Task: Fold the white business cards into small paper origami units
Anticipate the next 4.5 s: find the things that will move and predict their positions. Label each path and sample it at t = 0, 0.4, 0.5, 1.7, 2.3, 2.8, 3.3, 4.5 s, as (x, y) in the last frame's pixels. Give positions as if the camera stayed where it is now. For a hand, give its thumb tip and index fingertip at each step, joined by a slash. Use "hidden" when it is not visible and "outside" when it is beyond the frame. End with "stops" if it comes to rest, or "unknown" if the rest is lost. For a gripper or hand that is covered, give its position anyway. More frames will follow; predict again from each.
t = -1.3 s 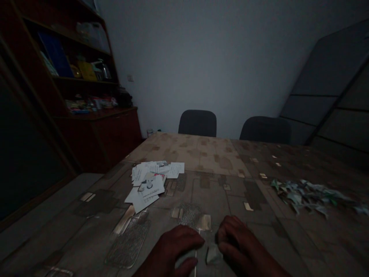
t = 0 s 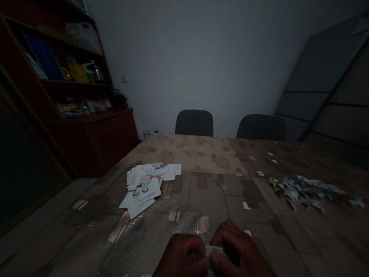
small folded white paper card: (213, 255) (214, 266) (213, 265) (211, 247) stops
left hand: (211, 260)/(199, 266) (210, 274)/(198, 273) (209, 273)/(198, 271) (207, 252)/(202, 260) (206, 247)/(201, 256) (210, 251)/(202, 261) (204, 259)/(206, 259) (202, 265)/(208, 258)
right hand: (213, 255)/(217, 257) (215, 248)/(223, 262) (215, 242)/(223, 260) (216, 246)/(222, 261) (216, 243)/(219, 254) (218, 254)/(219, 261) (218, 255)/(223, 264) (219, 246)/(219, 254)

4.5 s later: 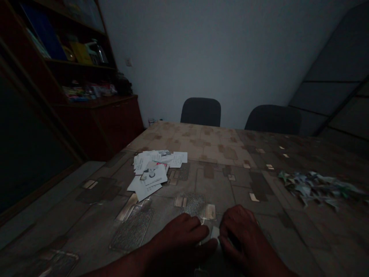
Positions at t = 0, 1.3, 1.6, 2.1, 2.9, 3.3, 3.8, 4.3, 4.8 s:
small folded white paper card: (215, 235) (216, 234) (216, 235) (215, 235) (215, 237) (217, 241) (216, 223) (223, 242) (222, 240)
left hand: (208, 248)/(213, 243) (208, 244)/(207, 246) (206, 244)/(206, 246) (208, 244)/(208, 245) (210, 244)/(207, 241) (206, 245)/(211, 235) (224, 227)/(210, 227) (226, 235)/(214, 237) (204, 241)/(213, 233)
right hand: (224, 232)/(225, 240) (221, 244)/(222, 249) (222, 242)/(225, 253) (219, 246)/(220, 250) (226, 241)/(222, 234) (225, 232)/(225, 241) (227, 228)/(230, 234) (231, 240)/(232, 245) (227, 239)/(224, 232)

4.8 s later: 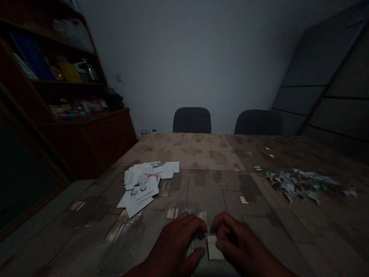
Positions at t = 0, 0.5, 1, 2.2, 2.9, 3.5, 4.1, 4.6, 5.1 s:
left hand: (197, 251)/(205, 241) (212, 253)/(204, 265) (209, 248)/(206, 263) (205, 253)/(209, 250) (207, 256)/(212, 260) (209, 258)/(215, 257) (207, 258)/(215, 258) (204, 259)/(212, 257) (204, 259)/(205, 258)
right hand: (219, 246)/(216, 239) (222, 244)/(217, 245) (230, 260)/(224, 261) (226, 251)/(224, 256) (228, 254)/(226, 255) (229, 257)/(224, 267) (228, 268)/(222, 262) (228, 257)/(227, 262) (225, 257)/(217, 247)

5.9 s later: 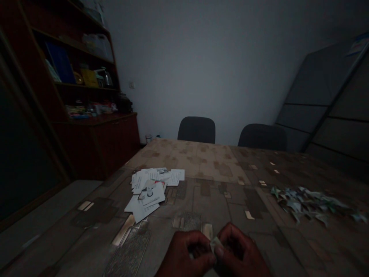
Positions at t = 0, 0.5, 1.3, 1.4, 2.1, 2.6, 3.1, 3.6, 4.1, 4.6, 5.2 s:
small folded white paper card: (215, 245) (214, 249) (212, 250) (212, 249) (215, 254) (216, 254) (215, 251) (217, 251) (215, 251) (216, 256) (214, 257)
left hand: (211, 259)/(210, 260) (211, 259)/(210, 265) (207, 268)/(207, 272) (207, 264)/(205, 266) (209, 253)/(210, 257) (211, 259)/(213, 260) (211, 258)/(214, 264) (213, 246)/(212, 239) (209, 248)/(215, 236) (215, 257)/(213, 262) (215, 256)/(208, 260)
right hand: (217, 245)/(224, 253) (218, 247)/(218, 258) (213, 252)/(214, 261) (215, 248)/(214, 254) (220, 250)/(222, 256) (221, 250)/(223, 256) (222, 252)/(222, 254) (229, 258)/(225, 266) (227, 252)/(226, 258) (219, 253)/(223, 261) (223, 255)/(219, 266)

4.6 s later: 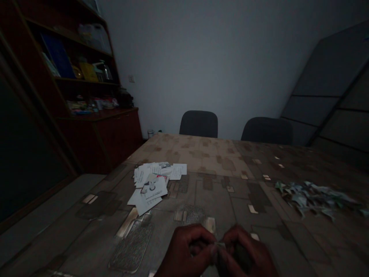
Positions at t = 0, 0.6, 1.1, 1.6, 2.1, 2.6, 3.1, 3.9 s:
small folded white paper card: (219, 249) (217, 249) (213, 244) (216, 246) (218, 247) (216, 247) (215, 242) (215, 241)
left hand: (218, 250)/(216, 254) (218, 249)/(210, 252) (214, 236)/(209, 246) (218, 243)/(214, 249) (220, 248)/(217, 252) (215, 238)/(212, 247) (216, 237)/(211, 243) (217, 244)/(213, 251)
right hand: (222, 246)/(226, 254) (227, 248)/(222, 259) (221, 248)/(214, 241) (222, 247)/(219, 254) (223, 247)/(226, 256) (221, 245)/(223, 256) (219, 239)/(220, 251) (220, 242)/(221, 253)

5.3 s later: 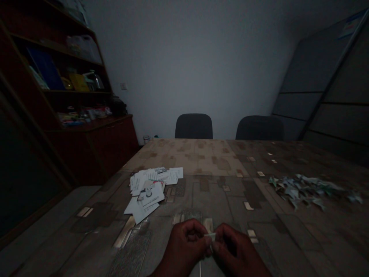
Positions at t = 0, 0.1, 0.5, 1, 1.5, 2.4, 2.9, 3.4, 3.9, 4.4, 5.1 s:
small folded white paper card: (210, 238) (211, 238) (211, 234) (211, 239) (212, 238) (213, 245) (214, 241) stops
left hand: (215, 237)/(204, 240) (215, 238)/(205, 240) (211, 233)/(203, 239) (215, 240)/(205, 245) (214, 238)/(202, 243) (208, 248)/(205, 248) (212, 255)/(209, 242) (216, 249)/(212, 238) (215, 241)/(212, 235) (217, 244)/(212, 238) (213, 250)/(215, 247)
right hand: (212, 241)/(218, 251) (212, 244)/(217, 252) (212, 241)/(221, 252) (213, 246)/(221, 256) (214, 243)/(223, 254) (218, 239)/(217, 247) (219, 239)/(219, 249) (219, 233)/(220, 244) (220, 229)/(222, 239) (222, 237)/(219, 243) (219, 237)/(221, 249)

